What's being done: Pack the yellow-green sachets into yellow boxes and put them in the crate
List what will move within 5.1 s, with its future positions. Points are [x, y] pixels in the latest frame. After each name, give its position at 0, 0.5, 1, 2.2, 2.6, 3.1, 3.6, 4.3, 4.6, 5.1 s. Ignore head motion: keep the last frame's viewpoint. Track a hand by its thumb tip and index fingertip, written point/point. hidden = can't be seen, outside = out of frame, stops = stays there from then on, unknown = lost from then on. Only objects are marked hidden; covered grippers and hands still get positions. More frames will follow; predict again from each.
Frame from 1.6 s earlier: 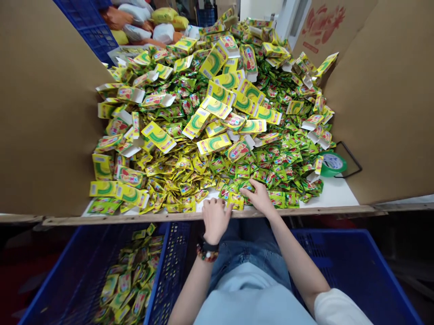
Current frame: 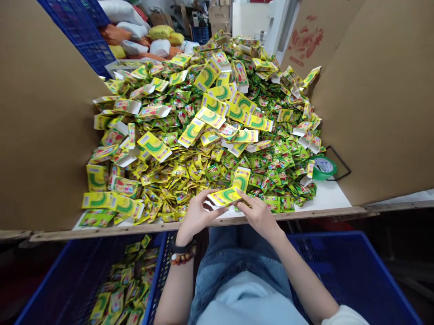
yellow box: [224, 196] [235, 200] [241, 207] [235, 211] [232, 209] [92, 279] hidden hidden hidden hidden
yellow box: [241, 180] [241, 180] [241, 180] [241, 180] [241, 180] [241, 180] [241, 180] [236, 185] [232, 193] [235, 203]
yellow-green sachets: [239, 202] [247, 196] [243, 201] hidden hidden hidden hidden hidden hidden hidden
yellow-green sachets: hidden hidden hidden hidden hidden hidden [248, 193] [267, 189] [248, 190] [238, 188]
left hand: [227, 207]/[220, 192] [239, 208]/[233, 189] [244, 215]/[242, 195] [241, 213]/[231, 196] [237, 212]/[231, 196] [141, 227]/[127, 225] [209, 190]/[212, 191] [238, 194]/[232, 180] [230, 198]/[231, 194] [242, 210]/[236, 197]
right hand: [243, 208]/[233, 208] [250, 199]/[248, 194] [246, 198]/[239, 200] [233, 206]/[228, 197] [231, 213]/[227, 196] [258, 186]/[253, 177] [247, 192]/[245, 189] [265, 188]/[263, 185] [256, 190]/[252, 187] [243, 191]/[236, 192]

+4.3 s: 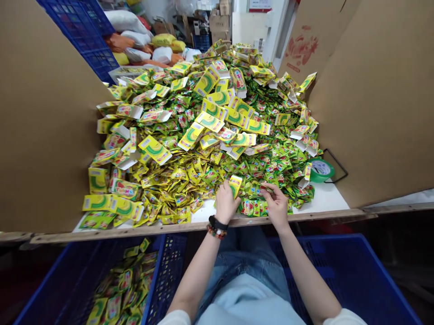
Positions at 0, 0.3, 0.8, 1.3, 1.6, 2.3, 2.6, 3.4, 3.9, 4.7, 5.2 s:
yellow box: [234, 187] [229, 194] [232, 205] [230, 213] [229, 210] [228, 208] [224, 207] [109, 254] hidden hidden hidden
yellow box: [226, 135] [226, 135] [226, 135] [226, 135] [226, 135] [226, 135] [226, 135] [226, 135] [226, 135] [226, 133] [215, 144]
yellow-green sachets: [264, 190] [245, 192] [236, 190] [233, 202] [233, 202] hidden hidden hidden hidden hidden hidden
left hand: [236, 196]/[231, 182] [229, 200]/[230, 196] [241, 212]/[234, 199] [236, 219]/[229, 200] [237, 214]/[228, 199] [240, 214]/[229, 206] [240, 215]/[227, 200] [145, 238]/[128, 238] [199, 203]/[198, 204] [231, 151]/[230, 141] [226, 150]/[214, 145]
right hand: [263, 190]/[261, 187] [254, 192]/[250, 189] [241, 193]/[234, 194] [237, 208]/[227, 209] [233, 203]/[229, 200] [239, 202]/[233, 191] [229, 214]/[225, 204] [235, 195]/[233, 182] [241, 188]/[233, 180] [256, 194]/[256, 192] [257, 192]/[257, 191]

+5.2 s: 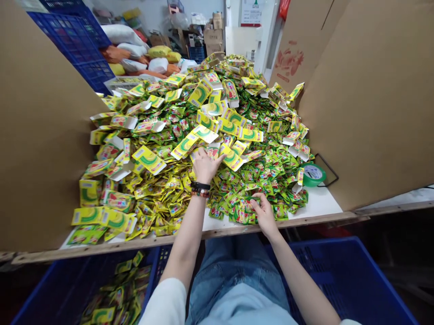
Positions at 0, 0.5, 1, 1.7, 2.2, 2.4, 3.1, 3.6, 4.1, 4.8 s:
yellow box: [209, 153] [228, 206] [228, 216] [224, 216] [224, 215] [200, 227] hidden hidden hidden hidden
yellow box: [232, 159] [232, 159] [232, 159] [232, 159] [232, 159] [232, 159] [232, 159] [232, 159] [231, 186] [232, 214]
yellow-green sachets: [254, 202] [239, 190] [231, 201] hidden hidden hidden hidden hidden hidden hidden
yellow-green sachets: hidden hidden hidden hidden hidden hidden [246, 197] [223, 206] [259, 202] [247, 206]
left hand: [220, 158]/[208, 154] [231, 211]/[224, 195] [234, 221]/[225, 206] [233, 220]/[225, 205] [231, 219]/[226, 205] [199, 228]/[187, 217] [200, 198]/[202, 203] [222, 209]/[222, 198] [224, 191]/[240, 182] [220, 215]/[228, 197]
right hand: [252, 200]/[252, 199] [242, 188]/[241, 188] [231, 203]/[227, 198] [226, 216]/[222, 208] [225, 223]/[217, 214] [232, 213]/[224, 205] [244, 198]/[244, 196] [226, 207]/[221, 204] [255, 202]/[254, 199] [240, 207]/[239, 206]

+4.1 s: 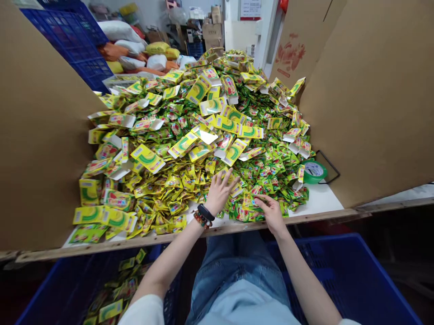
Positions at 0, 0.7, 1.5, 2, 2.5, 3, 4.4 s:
yellow box: [231, 183] [229, 211] [223, 215] [221, 218] [216, 218] [208, 219] hidden
yellow-green sachets: [259, 200] [247, 203] [234, 207] hidden hidden hidden hidden
left hand: [224, 189]/[239, 179] [220, 213]/[228, 195] [233, 215]/[230, 204] [237, 222]/[227, 212] [233, 221]/[222, 206] [225, 223]/[217, 211] [236, 200]/[233, 198]
right hand: [254, 200]/[254, 197] [239, 205]/[239, 204] [234, 208]/[231, 204] [231, 214]/[229, 200] [224, 214]/[221, 207] [219, 227]/[212, 220] [232, 201]/[234, 192]

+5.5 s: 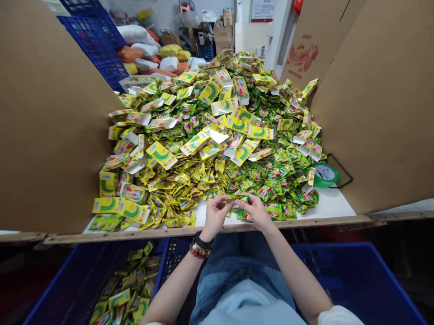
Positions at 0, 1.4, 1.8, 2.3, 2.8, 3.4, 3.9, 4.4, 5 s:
yellow box: hidden [238, 210] [240, 216] [241, 218] [238, 217] [239, 218] [234, 217] hidden hidden
yellow-green sachets: [234, 199] [246, 194] [244, 197] [242, 206] hidden hidden hidden hidden hidden
left hand: [234, 201]/[233, 200] [240, 216]/[237, 197] [243, 224]/[241, 204] [248, 224]/[241, 206] [243, 220]/[233, 204] [243, 221]/[237, 204] [243, 223]/[237, 208] [170, 219]/[170, 218] [214, 194]/[213, 197]
right hand: [234, 202]/[234, 195] [246, 198]/[246, 195] [248, 200]/[247, 199] [245, 205]/[238, 197] [238, 216]/[234, 205] [237, 213]/[233, 205] [234, 226]/[226, 214] [247, 187]/[240, 182] [228, 205]/[223, 200]

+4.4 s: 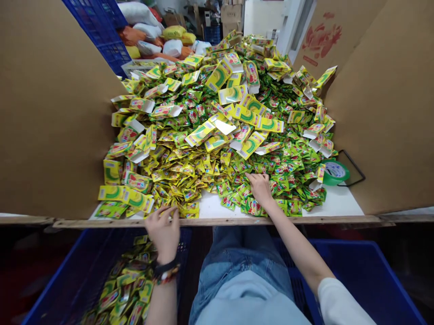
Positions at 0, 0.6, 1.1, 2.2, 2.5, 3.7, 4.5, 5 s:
yellow box: [200, 134] [200, 134] [200, 134] [227, 199] [230, 205] [245, 211] [241, 212] [119, 269]
yellow-green sachets: hidden [227, 194] [263, 193] [251, 207] [250, 211] hidden hidden hidden
left hand: [175, 210]/[175, 209] [219, 187]/[217, 189] [220, 153]/[218, 152] [223, 198]/[238, 193] [227, 204]/[239, 194] [250, 217]/[240, 201] [247, 214]/[242, 198] [164, 217]/[158, 211]
right hand: [252, 181]/[245, 175] [234, 199]/[229, 194] [257, 194]/[257, 188] [249, 204]/[251, 201] [245, 208]/[247, 205] [249, 208]/[253, 189] [242, 216]/[235, 204] [245, 190]/[246, 179]

